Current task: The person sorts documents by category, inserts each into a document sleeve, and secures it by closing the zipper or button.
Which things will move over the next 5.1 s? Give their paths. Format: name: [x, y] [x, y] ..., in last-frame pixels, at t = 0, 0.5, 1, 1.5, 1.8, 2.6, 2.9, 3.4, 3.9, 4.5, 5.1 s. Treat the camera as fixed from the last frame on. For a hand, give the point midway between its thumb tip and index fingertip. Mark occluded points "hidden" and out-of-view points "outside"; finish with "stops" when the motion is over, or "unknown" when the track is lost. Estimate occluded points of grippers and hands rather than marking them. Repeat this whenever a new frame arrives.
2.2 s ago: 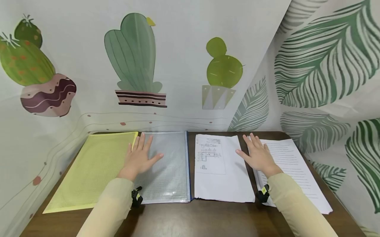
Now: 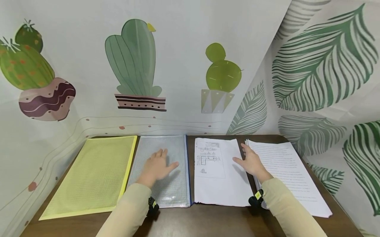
stack of white papers with a diagram: [220, 170] [220, 170] [220, 170] [220, 170] [220, 170] [221, 171] [220, 172] [219, 171] [220, 172] [220, 169] [219, 161]
left hand: [172, 156] [178, 158] [184, 165] [188, 171] [189, 171] [184, 169] [182, 170] stops
right hand: [240, 150] [238, 153] [236, 155] [236, 158] [236, 160] [236, 166] [235, 169] [236, 167] [239, 163] [243, 159] [241, 156]

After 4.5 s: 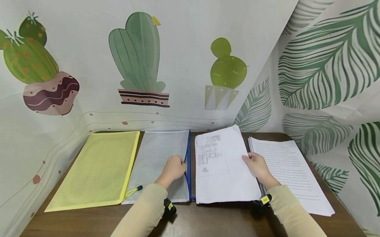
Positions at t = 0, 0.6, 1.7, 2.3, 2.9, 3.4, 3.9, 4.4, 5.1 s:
stack of white papers with a diagram: [223, 166] [221, 159] [221, 155] [218, 158] [215, 162] [214, 163] [213, 162] [212, 166] [210, 164]
right hand: [246, 156] [244, 154] [245, 152] [242, 154] [238, 156] [236, 156] [235, 155] [233, 158] [232, 158]

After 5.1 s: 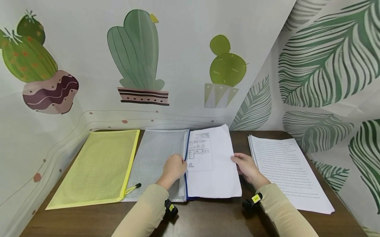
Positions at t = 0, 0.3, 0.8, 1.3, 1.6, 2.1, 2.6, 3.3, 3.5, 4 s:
stack of white papers with a diagram: [210, 162] [208, 162] [206, 162] [206, 162] [204, 162] stops

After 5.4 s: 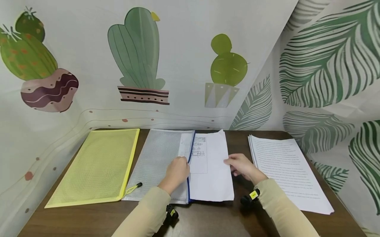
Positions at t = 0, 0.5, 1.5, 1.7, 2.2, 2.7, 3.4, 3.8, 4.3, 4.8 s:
stack of white papers with a diagram: [203, 165] [201, 164] [198, 162] [196, 162] [195, 161] [194, 161] [192, 161] [190, 160] [188, 160] [187, 160]
right hand: [225, 162] [225, 167] [220, 163] [219, 162] [217, 162] [215, 162] [213, 161] [212, 161] [211, 162] [209, 161]

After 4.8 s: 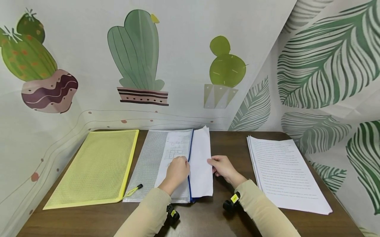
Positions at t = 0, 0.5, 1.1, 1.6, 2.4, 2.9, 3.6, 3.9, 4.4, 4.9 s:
stack of white papers with a diagram: [186, 161] [184, 160] [183, 160] [183, 161] [182, 161] [181, 161] [177, 160] stops
right hand: [208, 162] [206, 162] [205, 162] [207, 162] [206, 160] [205, 160] [202, 160] [202, 160] stops

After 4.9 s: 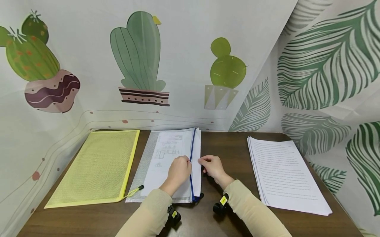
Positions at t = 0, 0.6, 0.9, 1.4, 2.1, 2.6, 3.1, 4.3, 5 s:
stack of white papers with a diagram: [175, 161] [173, 161] [173, 161] [172, 161] [170, 161] [169, 161] [169, 161] stops
right hand: [199, 161] [198, 161] [198, 161] [197, 162] [195, 161] [194, 161] [194, 162] [198, 168] [196, 186]

